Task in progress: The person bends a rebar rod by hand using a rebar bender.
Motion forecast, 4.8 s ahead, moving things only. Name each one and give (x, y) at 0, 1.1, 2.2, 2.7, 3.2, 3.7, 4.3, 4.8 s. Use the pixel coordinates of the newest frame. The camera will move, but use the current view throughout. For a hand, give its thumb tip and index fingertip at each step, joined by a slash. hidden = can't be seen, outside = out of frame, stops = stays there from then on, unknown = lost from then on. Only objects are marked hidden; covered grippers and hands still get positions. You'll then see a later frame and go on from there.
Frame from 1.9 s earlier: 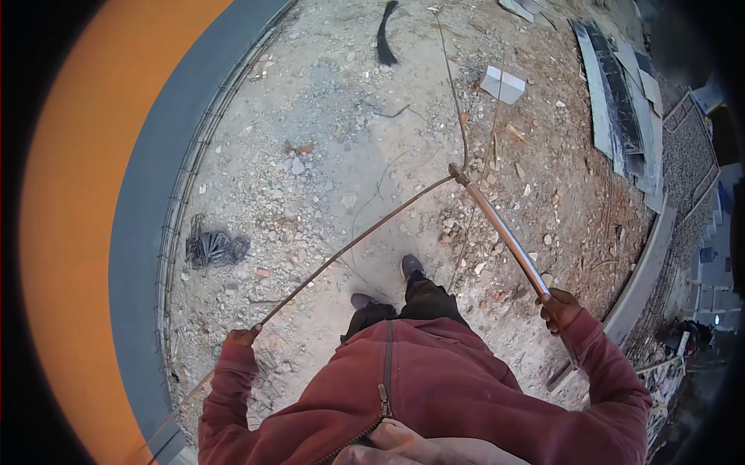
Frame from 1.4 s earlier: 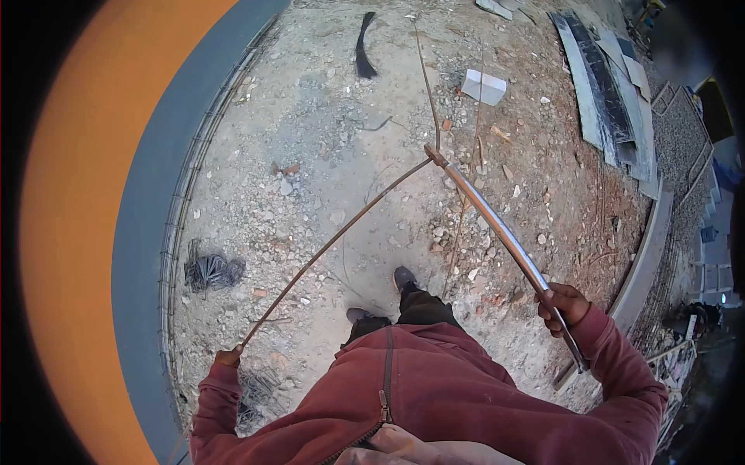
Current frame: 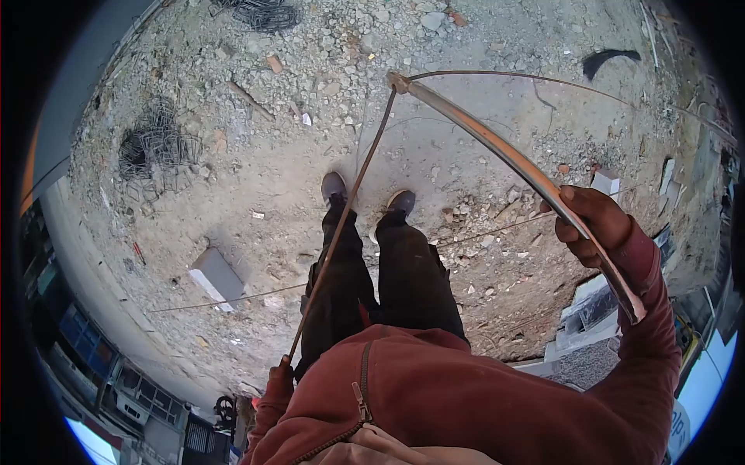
rusty rebar rod: (370, 153) (496, 82) (464, 163) (459, 213) (458, 232) (451, 164) (468, 223) (421, 179)
rebar bender with chrome handle: (530, 170) (676, 335) (563, 434) (576, 418) (552, 438) (599, 409) (570, 446) (556, 392)
left hand: (287, 352)/(287, 373) (168, 176)/(151, 200) (209, 191)/(182, 206) (234, 249)/(211, 260) (226, 234)/(200, 240) (204, 225)/(177, 242) (230, 233)/(206, 236) (194, 232)/(182, 228)
right hand: (565, 184)/(549, 211) (632, 444)/(612, 439) outside outside outside outside outside outside

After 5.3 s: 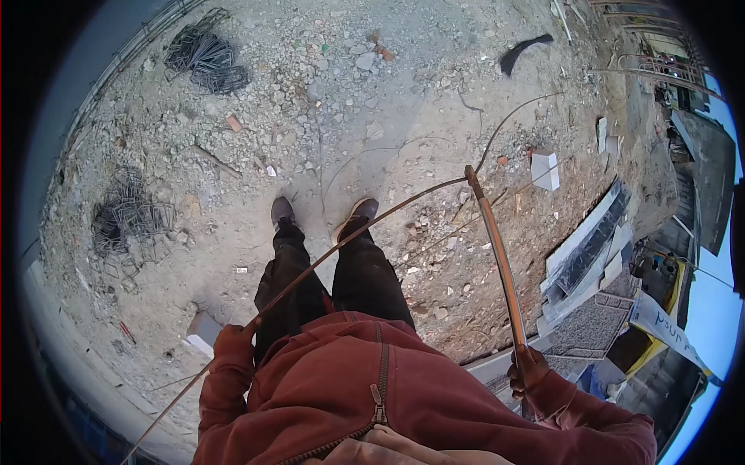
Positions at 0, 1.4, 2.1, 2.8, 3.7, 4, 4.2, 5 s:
rusty rebar rod: (365, 227) (311, 175) (386, 196) (385, 196) (379, 214) (371, 232) (368, 236) (372, 225)
rebar bender with chrome handle: (504, 267) (487, 195) (529, 283) (553, 279) (551, 293) (542, 297) (541, 303) (555, 297)
left hand: (259, 321)/(245, 341) (195, 314)/(191, 330) (187, 283)/(173, 294) (180, 270)/(163, 281) (197, 273)/(182, 285) (208, 286)/(192, 296) (210, 285)/(193, 292) (211, 267)/(194, 277)
right hand: (521, 343)/(515, 361) (493, 285)/(496, 292) (511, 341)/(508, 347) (550, 337)/(550, 345) (564, 379)/(556, 396) (553, 372)/(548, 390) (557, 374)/(553, 392) (567, 385)/(556, 402)

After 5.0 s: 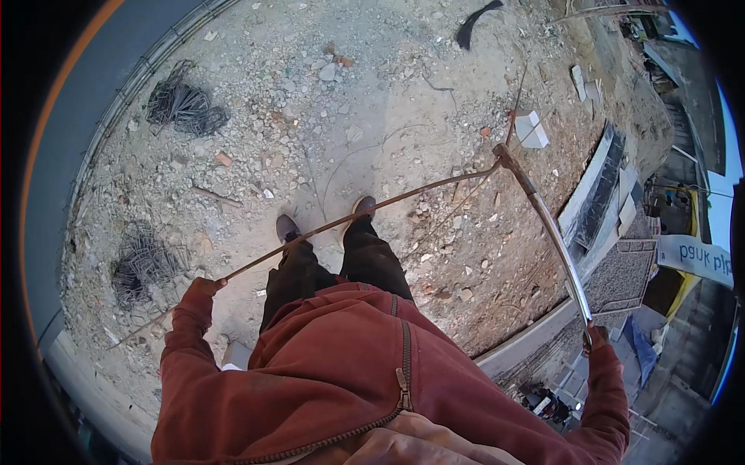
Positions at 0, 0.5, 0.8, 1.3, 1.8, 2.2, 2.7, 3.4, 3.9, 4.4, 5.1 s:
rusty rebar rod: (363, 213) (345, 216) (348, 220) (316, 203) (338, 275) (329, 253) (331, 228) (335, 223) (316, 214) (296, 204) (282, 216)
rebar bender with chrome handle: (555, 236) (531, 255) (524, 269) (506, 279) (472, 307) (474, 312) (499, 316) (501, 310) (471, 292) (432, 271) (361, 239)
left hand: (224, 281)/(211, 294) (210, 274)/(195, 286) (208, 267)/(191, 280) (186, 263)/(174, 271) (248, 306)/(230, 316) (213, 301)/(198, 311) (189, 277)/(179, 285) (205, 284)/(195, 294) (203, 304)/(195, 319) (194, 299)/(187, 314) (214, 297)/(210, 312)
right hand: (592, 323)/(587, 345) (582, 328)/(582, 348) (561, 351)/(557, 368) (540, 360)/(527, 372) (501, 342)/(504, 358) (502, 360)/(496, 377) (523, 380)/(522, 388) (531, 371)/(520, 386) (503, 354)/(494, 367) (463, 328)/(455, 342) (379, 279)/(373, 291)

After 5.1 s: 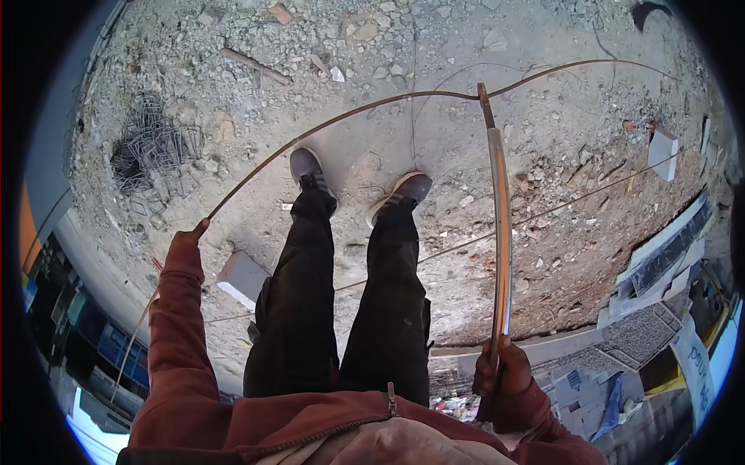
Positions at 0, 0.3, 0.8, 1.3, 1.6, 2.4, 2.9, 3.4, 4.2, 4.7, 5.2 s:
rusty rebar rod: (349, 114) (341, 113) (333, 122) (331, 132) (346, 179) (403, 170) (422, 205) (413, 257) (444, 102) (408, 182) (434, 179)
rebar bender with chrome handle: (503, 235) (475, 211) (440, 190) (446, 199) (503, 272) (589, 369) (567, 387) (545, 371) (627, 362) (579, 389) (599, 392)
left hand: (202, 228)/(193, 248) (217, 225)/(214, 229) (236, 221)/(229, 239) (233, 234)/(231, 239) (204, 239)/(192, 257) (132, 280)/(114, 302) (190, 330)/(161, 338) (246, 356)/(242, 356) (139, 227)/(128, 257) (195, 260)/(179, 282) (203, 274)/(188, 296)
right hand: (507, 336)/(487, 350) (481, 297)/(463, 312) (447, 255)/(433, 271) (451, 264)/(439, 279) (507, 357)/(492, 367) (560, 453)/(557, 451) (530, 456)/(528, 458) (519, 433)/(523, 431) (574, 452)/(575, 450) (555, 456)/(547, 454) outside

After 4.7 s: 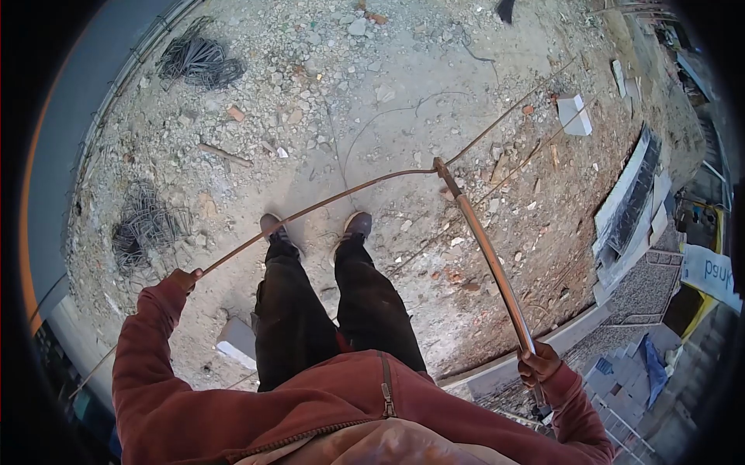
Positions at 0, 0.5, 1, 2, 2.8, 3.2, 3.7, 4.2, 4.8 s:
rusty rebar rod: (332, 199) (344, 190) (346, 217) (298, 173) (282, 180) (305, 206) (304, 173) (313, 180) (317, 171)
rebar bender with chrome handle: (501, 277) (516, 266) (504, 259) (393, 198) (342, 192) (410, 227) (449, 221) (463, 229) (466, 229)
left hand: (201, 271)/(188, 287) (207, 277)/(195, 295) (237, 308)/(230, 328) (236, 267)/(235, 291) (244, 268)/(248, 288) (226, 289)/(224, 283) (207, 254)/(201, 271) (206, 255)/(197, 272) (201, 255)/(191, 270)
right hand: (525, 352)/(521, 358) (546, 357)/(532, 372) (544, 343)/(531, 353) (405, 246)/(405, 259) (349, 227)/(349, 237) (425, 285)/(423, 300) (475, 290)/(464, 313) (485, 304)/(487, 316) (483, 310)/(483, 317)

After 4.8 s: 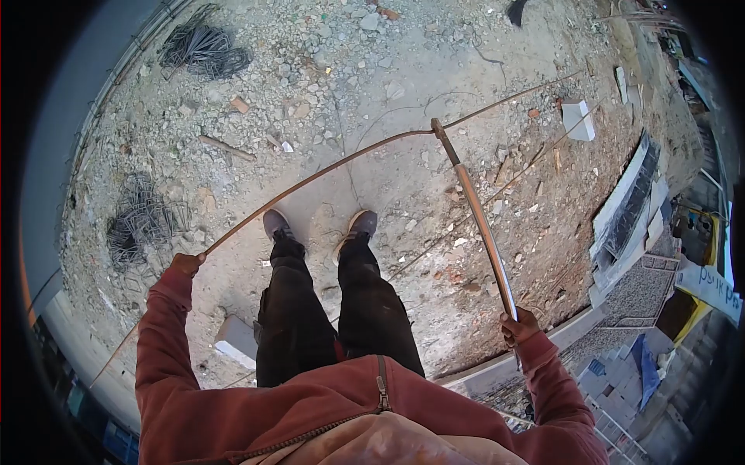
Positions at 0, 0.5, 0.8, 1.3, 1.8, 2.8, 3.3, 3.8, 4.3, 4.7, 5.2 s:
rusty rebar rod: (329, 169) (327, 134) (338, 148) (373, 231) (398, 223) (368, 210) (354, 204) (364, 200) (375, 193) (351, 198) (288, 162)
rebar bender with chrome handle: (487, 234) (508, 217) (514, 234) (526, 279) (523, 279) (490, 262) (461, 246) (467, 234) (491, 241) (454, 266) (401, 272)
left hand: (204, 254)/(193, 270) (167, 241)/(147, 264) (182, 256)/(163, 280) (251, 318)/(245, 329) (332, 279)/(314, 284) (296, 268)/(287, 273) (293, 259)/(282, 261) (294, 259)/(281, 274) (284, 260)/(276, 274) (286, 244)/(283, 248) (261, 262)/(253, 253)
right hand: (502, 315)/(500, 322) (522, 309)/(524, 314) (527, 314)/(527, 321) (541, 345)/(547, 350) (536, 351)/(543, 354) (519, 341)/(525, 343) (475, 326)/(484, 309) (462, 270)/(469, 278) (475, 282)/(482, 290) (447, 296)/(453, 308) (399, 304)/(407, 316)

